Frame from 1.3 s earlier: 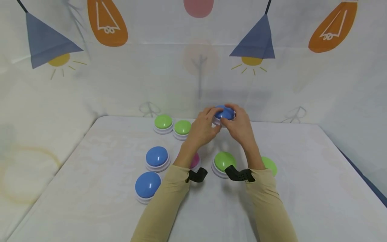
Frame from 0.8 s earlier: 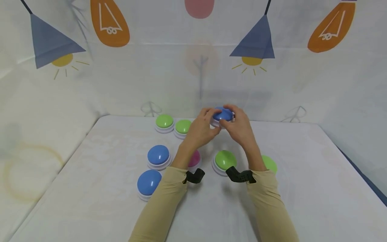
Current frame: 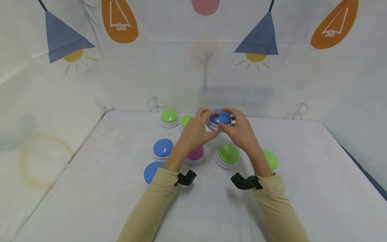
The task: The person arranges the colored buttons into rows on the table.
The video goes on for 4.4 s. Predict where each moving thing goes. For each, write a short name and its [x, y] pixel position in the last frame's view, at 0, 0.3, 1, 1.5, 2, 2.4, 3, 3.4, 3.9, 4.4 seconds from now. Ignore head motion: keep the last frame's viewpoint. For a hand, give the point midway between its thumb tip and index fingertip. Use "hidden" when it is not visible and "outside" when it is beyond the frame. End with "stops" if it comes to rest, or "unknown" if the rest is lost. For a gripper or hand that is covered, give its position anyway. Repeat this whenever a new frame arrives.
blue button with white base: [220, 120] [214, 124] [203, 135] [199, 146] [196, 160] [194, 169] [193, 175] [192, 179] stops
left hand: [219, 123] [213, 127] [201, 143] [197, 153] [194, 169] [193, 175] [194, 181] [193, 185] stops
right hand: [222, 117] [216, 121] [204, 137] [200, 149] [196, 164] [194, 171] [193, 176] [191, 181] stops

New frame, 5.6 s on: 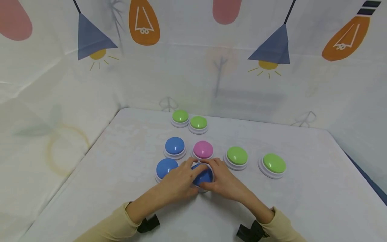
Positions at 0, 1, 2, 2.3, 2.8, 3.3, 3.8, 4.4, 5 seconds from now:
left hand: [204, 180] [203, 155] [194, 132] [191, 126] [196, 121] [201, 125] [198, 124] stops
right hand: [200, 175] [206, 155] [210, 132] [207, 126] [207, 123] [205, 123] [203, 123] stops

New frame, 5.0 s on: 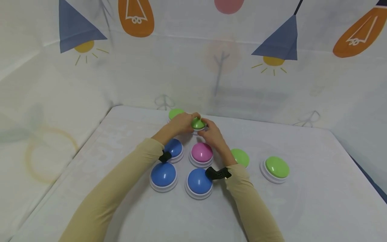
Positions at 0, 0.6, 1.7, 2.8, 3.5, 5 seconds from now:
right hand: [201, 126] [201, 125] [202, 124] [205, 123] [203, 121] [200, 116]

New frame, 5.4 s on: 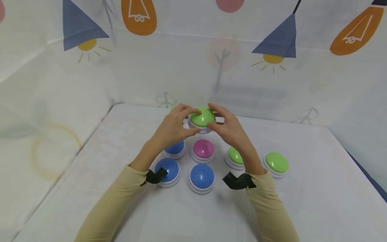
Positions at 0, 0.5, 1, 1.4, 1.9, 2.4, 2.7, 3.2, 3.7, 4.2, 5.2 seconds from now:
green button with white base: [202, 120] [207, 122] [216, 130] [223, 136] [232, 148] [237, 157] [240, 161] [245, 173] [248, 180] [246, 185] [247, 186]
left hand: [200, 123] [205, 126] [213, 134] [220, 141] [229, 153] [235, 162] [239, 166] [244, 177] [247, 184] [243, 190] [244, 193]
right hand: [209, 114] [213, 117] [221, 127] [228, 134] [237, 147] [242, 156] [245, 161] [250, 172] [251, 179] [247, 182] [247, 183]

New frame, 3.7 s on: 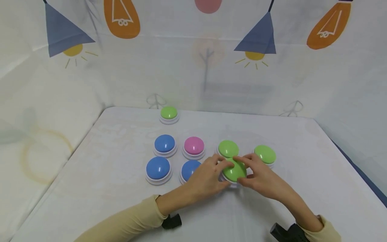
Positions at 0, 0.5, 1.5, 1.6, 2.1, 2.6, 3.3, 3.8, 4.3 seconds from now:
left hand: [234, 176] [231, 182] [232, 185] [233, 186] [233, 187] [232, 184] [231, 175] [223, 161] [211, 142]
right hand: [237, 171] [234, 175] [234, 175] [234, 175] [234, 175] [233, 175] [233, 169] [227, 162] [225, 155]

